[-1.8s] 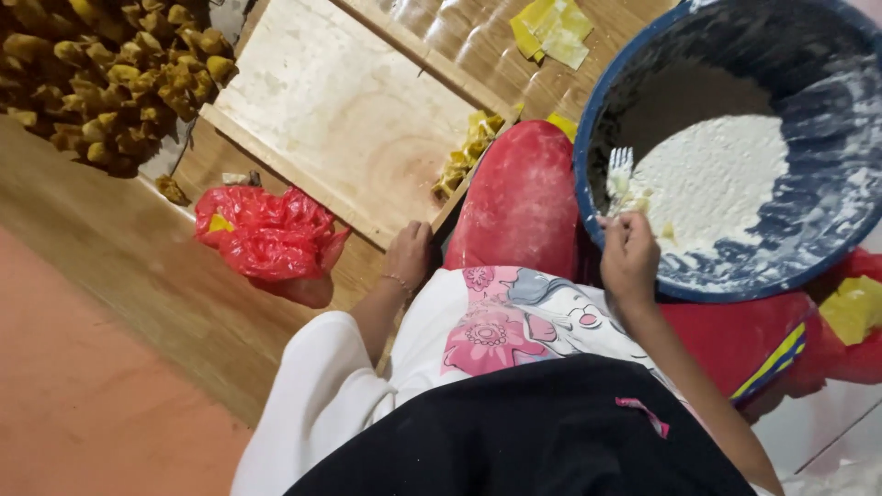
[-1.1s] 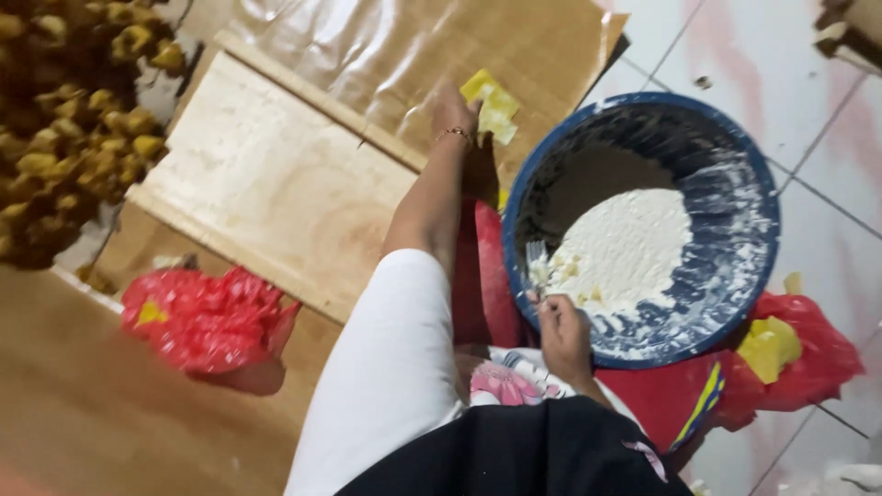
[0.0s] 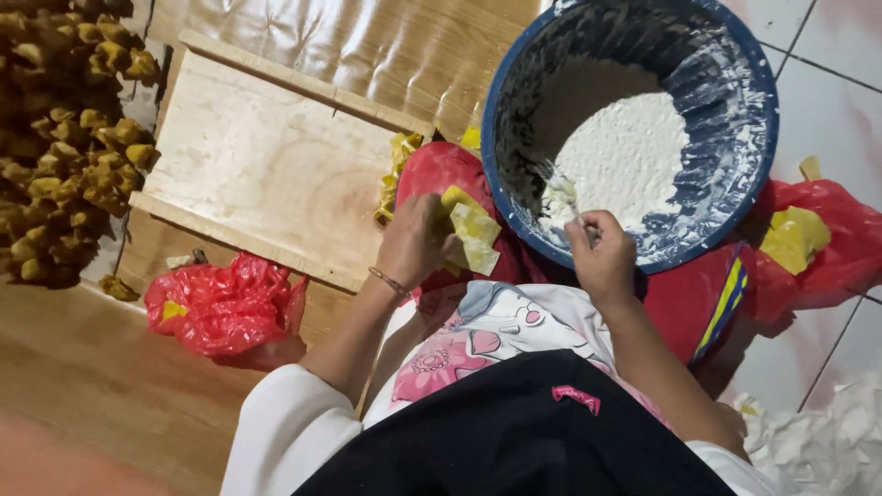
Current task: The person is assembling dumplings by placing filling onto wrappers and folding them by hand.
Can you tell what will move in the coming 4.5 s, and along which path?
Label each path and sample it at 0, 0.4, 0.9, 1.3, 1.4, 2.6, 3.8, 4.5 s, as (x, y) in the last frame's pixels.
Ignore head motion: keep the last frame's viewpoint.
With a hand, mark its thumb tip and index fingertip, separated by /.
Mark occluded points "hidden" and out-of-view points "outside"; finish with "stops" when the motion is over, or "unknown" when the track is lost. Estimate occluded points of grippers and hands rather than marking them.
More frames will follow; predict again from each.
blue plastic basin of filling: (630, 131) (634, 134) (662, 115) (665, 117) (663, 127) (632, 161) stops
metal fork: (566, 200) (582, 229) (588, 212) (593, 200) (595, 208) (603, 206) (580, 193) (581, 191)
left hand: (455, 242)/(442, 208) (499, 105)/(509, 60) (512, 114)/(504, 122) (539, 48)/(542, 42) (517, 81)/(518, 91) (456, 240)/(466, 242) (478, 253)/(486, 247) (485, 264)/(482, 262)
right hand: (571, 223)/(578, 223) (589, 264)/(583, 282) (695, 247)/(701, 254) (596, 238)/(591, 245) (602, 244)/(604, 253) (624, 209)/(627, 214) (598, 209)/(592, 204) (596, 209)/(592, 206)

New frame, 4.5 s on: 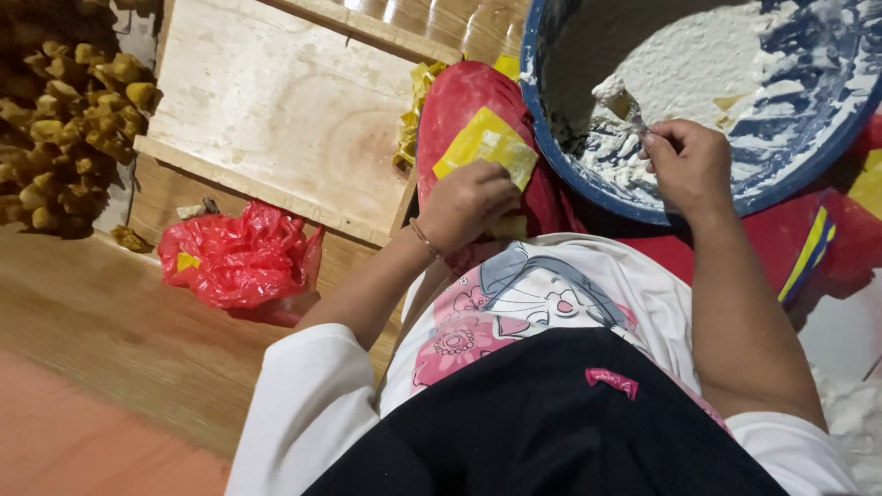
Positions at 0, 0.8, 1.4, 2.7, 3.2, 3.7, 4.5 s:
metal fork: (633, 116) (625, 115) (627, 123) (615, 118) (648, 102) (654, 106) (624, 126)
yellow dumpling wrapper: hidden (593, 147) (588, 131) (576, 130) (595, 139) (604, 148) (593, 131)
left hand: (518, 199)/(514, 197) (580, 165)/(574, 154) (582, 162)/(587, 155) (580, 158)/(580, 158) (579, 169)/(601, 125) (582, 183)/(613, 135) (592, 150)/(593, 144)
right hand: (650, 138)/(646, 134) (584, 158)/(586, 167) (593, 161)/(594, 162) (590, 155)/(591, 160) (612, 138)/(611, 140) (613, 142)/(616, 151) (594, 160)/(594, 158)

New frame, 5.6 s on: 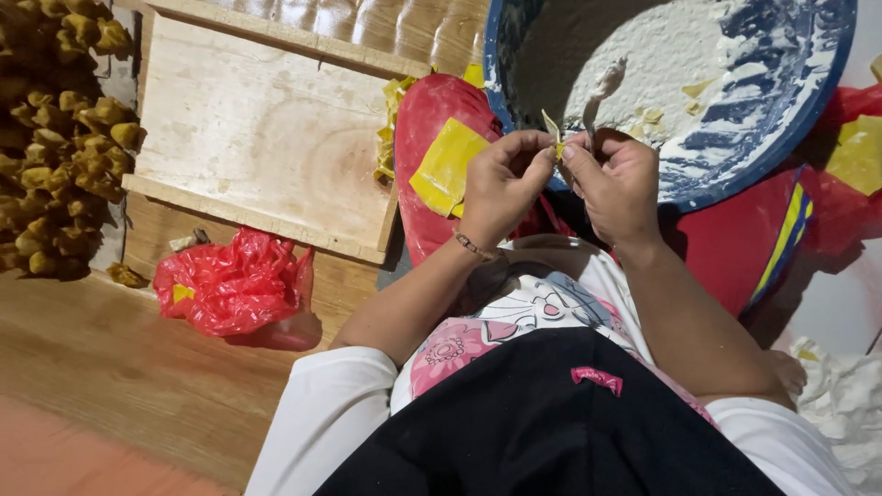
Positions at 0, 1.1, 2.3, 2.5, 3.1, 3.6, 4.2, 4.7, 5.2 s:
metal fork: (591, 113) (588, 119) (620, 111) (603, 111) (599, 110) (592, 100) (617, 80) (661, 45) (655, 43)
yellow dumpling wrapper: (555, 138) (555, 146) (559, 132) (556, 128) (557, 127) (556, 116) (590, 67) (626, 47) (626, 52)
left hand: (550, 152)/(555, 141) (545, 157)/(549, 152) (549, 137)/(554, 138) (551, 141)/(553, 141) (546, 128)/(549, 132) (550, 127)/(552, 131) (585, 91)/(591, 82) (616, 68)/(618, 58) (615, 76)/(617, 68)
right hand: (565, 146)/(563, 149) (566, 159)/(562, 164) (568, 139)/(582, 133) (560, 142)/(567, 134) (566, 138)/(568, 138) (560, 129)/(565, 126) (609, 73)/(611, 102) (633, 58)/(631, 82) (638, 54)/(631, 89)

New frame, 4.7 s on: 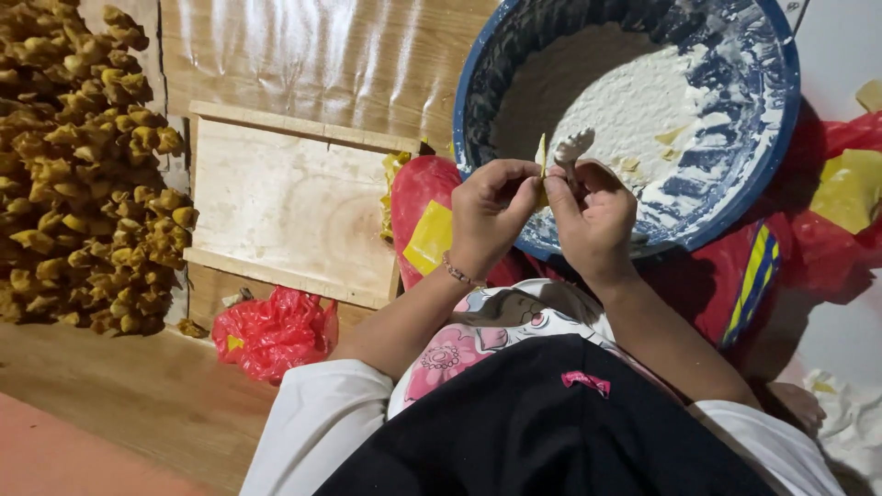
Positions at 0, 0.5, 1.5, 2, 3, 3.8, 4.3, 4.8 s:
metal fork: (569, 161) (563, 160) (555, 165) (555, 166) (561, 164) (547, 171) (540, 173) (546, 167)
yellow dumpling wrapper: (542, 163) (542, 166) (538, 171) (526, 178) (529, 166) (521, 171) (517, 171) (516, 177)
left hand: (537, 178)/(538, 170) (538, 183)/(540, 176) (529, 188)/(529, 182) (516, 179)/(519, 178) (516, 197)/(524, 178) (512, 194)/(513, 196) (506, 196)/(511, 192) (508, 190)/(514, 186)
right hand: (547, 172)/(549, 191) (549, 171)/(550, 195) (547, 184)/(549, 200) (531, 177)/(534, 190) (533, 183)/(541, 197) (521, 195)/(524, 199) (520, 191)/(525, 205) (521, 192)/(518, 191)

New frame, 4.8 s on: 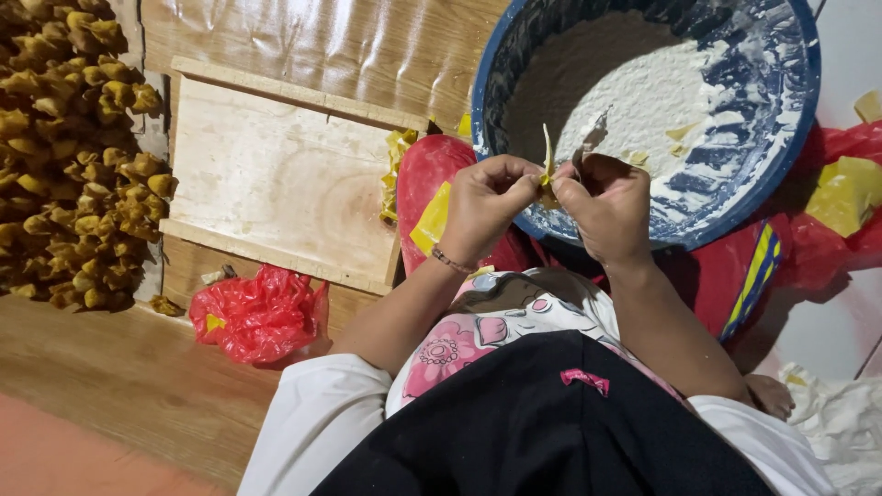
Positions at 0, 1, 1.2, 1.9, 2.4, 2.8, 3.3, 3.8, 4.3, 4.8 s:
metal fork: (580, 154) (607, 147) (595, 135) (575, 143) (613, 132) (565, 161) (532, 174) (528, 176) (527, 184) (566, 178)
yellow dumpling wrapper: (549, 163) (546, 159) (541, 156) (539, 158) (573, 144) (535, 177) (499, 171) (496, 169) (508, 186) (495, 167)
yellow dumpling wrapper: hidden hidden hidden (509, 159) (442, 168) (421, 217) stops
left hand: (540, 177)/(547, 172) (531, 154)/(528, 155) (534, 164)/(529, 162) (501, 148)/(499, 137) (420, 166)/(420, 161) (448, 187)/(462, 167) (482, 157)/(496, 161) (475, 155)/(492, 158) (478, 163)/(509, 174) (460, 152)/(489, 157)
right hand: (551, 179)/(549, 178) (566, 176)/(574, 183) (550, 157)/(561, 156) (540, 152)/(547, 161) (574, 149)/(583, 155) (536, 179)/(545, 180) (560, 186)/(553, 172) (543, 186)/(543, 174) (553, 183)/(545, 181) (548, 199)/(567, 171)

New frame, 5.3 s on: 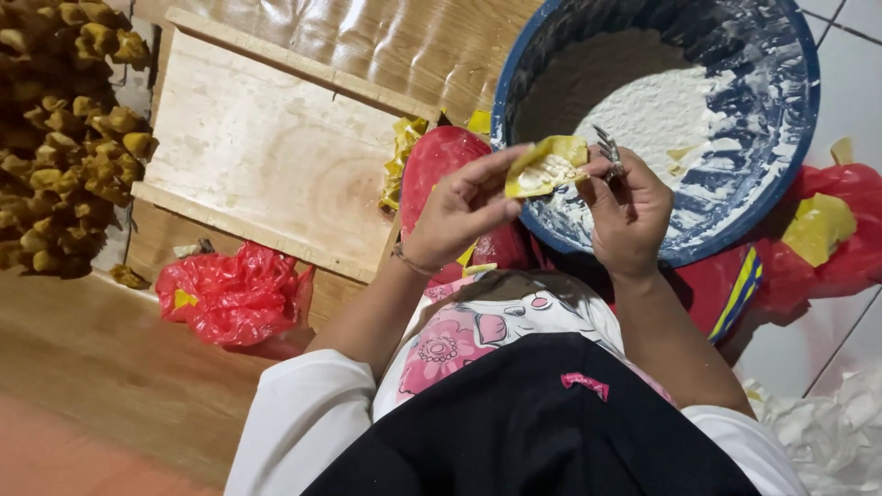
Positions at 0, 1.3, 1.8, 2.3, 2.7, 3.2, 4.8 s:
metal fork: (612, 160) (576, 203) (587, 212) (583, 208) (586, 214) (587, 218) hidden
yellow dumpling wrapper: (547, 167) (439, 228) (410, 212) (389, 200) (386, 199) (391, 195) hidden
left hand: (528, 209)/(526, 145) (449, 223)/(447, 214) (374, 222)/(377, 228) (386, 203)/(387, 210) (382, 207)/(380, 195) (388, 208)/(398, 194) outside
right hand: (578, 174)/(584, 175) (572, 213)/(564, 210) (587, 223)/(588, 220) (587, 222)/(589, 227) (587, 222)/(591, 232) (586, 224)/(599, 238) unknown

